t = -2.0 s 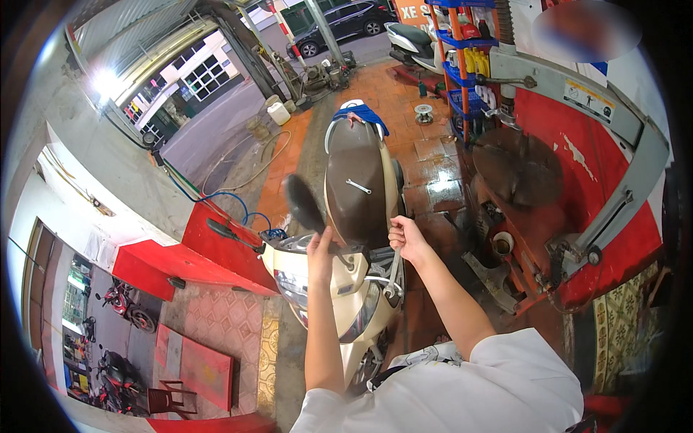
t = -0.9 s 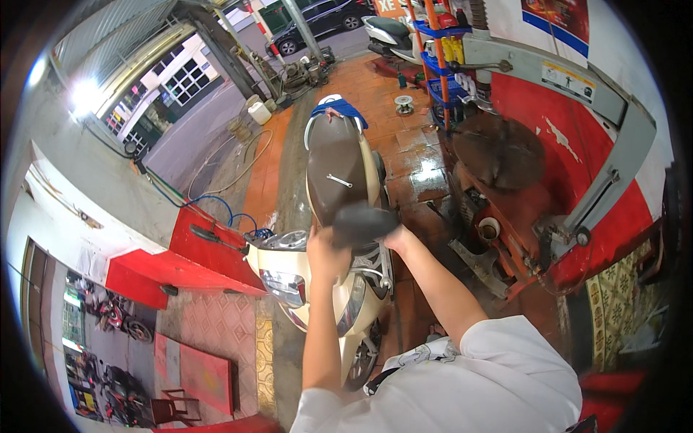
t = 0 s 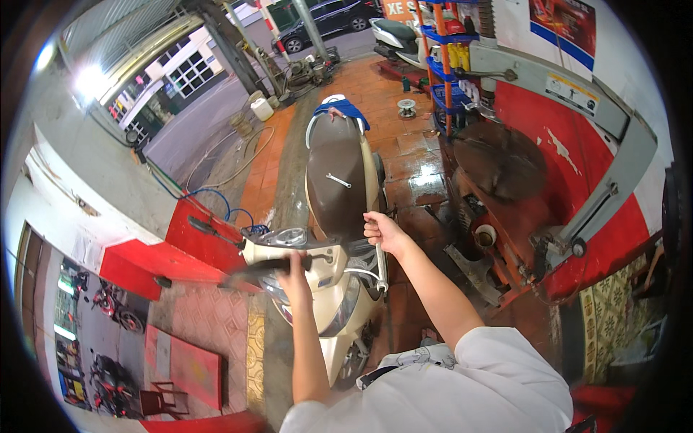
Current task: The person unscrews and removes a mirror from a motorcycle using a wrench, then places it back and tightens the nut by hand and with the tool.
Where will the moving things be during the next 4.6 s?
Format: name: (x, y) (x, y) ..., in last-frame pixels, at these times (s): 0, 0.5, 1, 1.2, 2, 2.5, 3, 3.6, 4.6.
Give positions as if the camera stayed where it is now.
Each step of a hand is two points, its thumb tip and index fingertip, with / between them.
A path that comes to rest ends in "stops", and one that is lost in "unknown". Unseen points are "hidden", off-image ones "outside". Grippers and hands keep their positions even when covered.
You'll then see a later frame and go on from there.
black rear-view mirror: (260, 272) (281, 201) (333, 286) (333, 189) (304, 195) (287, 314) (260, 215) (348, 243) (350, 211)
left hand: (295, 253)/(297, 255) (308, 227)/(308, 224) (328, 262)/(328, 254) (335, 228)/(332, 225) (321, 232)/(320, 227) (310, 278)/(307, 269) (295, 227)/(298, 230) (334, 255)/(328, 246) (336, 238)/(328, 232)
right hand: (365, 214)/(372, 220) (364, 215)/(371, 221) (360, 218)/(370, 225) (362, 215)/(372, 222) (356, 224)/(366, 228) (353, 225)/(364, 229) (356, 225)/(363, 228) stops

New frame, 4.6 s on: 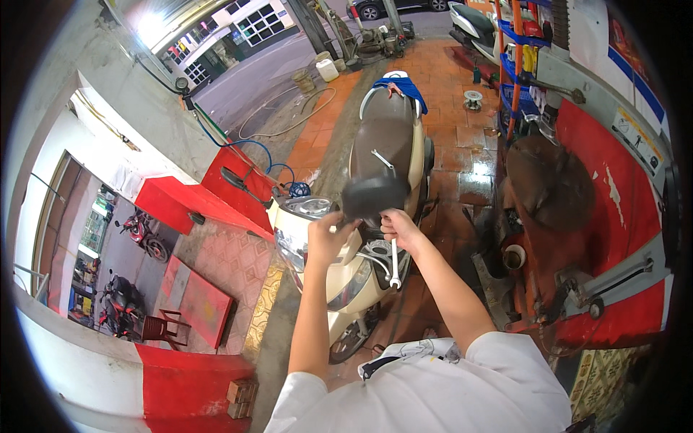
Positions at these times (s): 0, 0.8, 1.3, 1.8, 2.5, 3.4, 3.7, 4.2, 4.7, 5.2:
black rear-view mirror: (372, 198) (250, 269) (328, 235) (365, 222) (382, 128) (364, 133) stops
large silver wrench: (394, 259) (395, 261) hidden hidden hidden hidden (378, 154) (273, 229) (238, 267) (253, 251)
left hand: (351, 223)/(345, 215) (273, 274)/(284, 279) (351, 260)/(364, 269) (388, 263)/(397, 260) (337, 200)/(334, 200) (337, 201)/(333, 202) (341, 196)/(337, 199) (274, 224)/(293, 217) (246, 269)/(255, 272) (257, 260)/(269, 263)
right hand: (382, 211)/(390, 218) (374, 219)/(379, 225) (377, 305)/(382, 301) (396, 306)/(393, 304) (401, 156)/(405, 157) (388, 141)/(392, 144) (393, 108)/(396, 119) (288, 194)/(292, 208) (276, 209)/(279, 201) (272, 206)/(273, 200)

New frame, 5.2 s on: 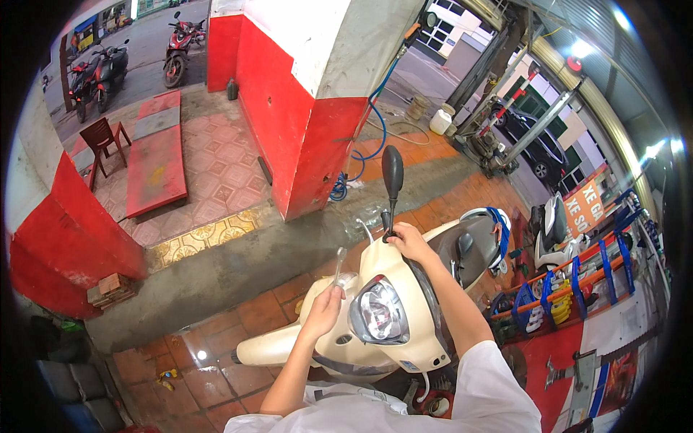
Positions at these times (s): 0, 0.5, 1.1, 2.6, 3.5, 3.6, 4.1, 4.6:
large silver wrench: (338, 271) (340, 282) (339, 288) (346, 305) (350, 276) (351, 277) (353, 285) (347, 286)
left hand: (337, 287)/(342, 299) (339, 294)/(343, 304) (336, 303)/(339, 312) (343, 313)/(346, 319) (344, 285)/(345, 294) (345, 288)/(346, 296) (346, 298)/(347, 306) (343, 297)/(344, 303)

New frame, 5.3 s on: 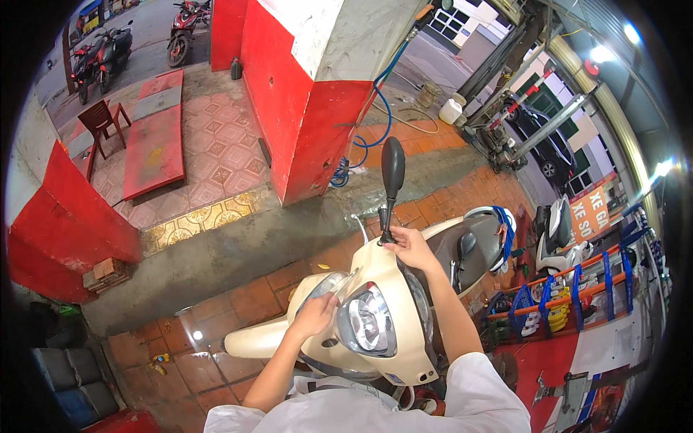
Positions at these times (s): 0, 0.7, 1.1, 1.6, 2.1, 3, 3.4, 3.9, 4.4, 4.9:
large silver wrench: (338, 288) (338, 284) (349, 245) (356, 237) (357, 236) (349, 228) (346, 220) (231, 328) (312, 281) (392, 301)
cream Honda scooter: (381, 307) (381, 307) (381, 307) (381, 307) (381, 307) (387, 312) (379, 311) (383, 316) (385, 321) (410, 328)
left hand: (335, 298)/(337, 305) (334, 290)/(334, 296) (341, 250)/(334, 251) (351, 237)/(347, 235) (357, 239)/(340, 239) (357, 233)/(329, 228) (353, 229)/(332, 228) (234, 330)/(223, 329) (306, 284)/(300, 298) (395, 280)/(395, 280)
right hand: (385, 247)/(387, 229) (387, 239)/(380, 236) (393, 236)/(389, 231) (422, 285)/(419, 276) (451, 382)/(460, 361) (422, 375)/(430, 374) (416, 365)/(426, 363) (416, 368)/(425, 363) (422, 379)/(428, 376) (418, 342)/(435, 311)

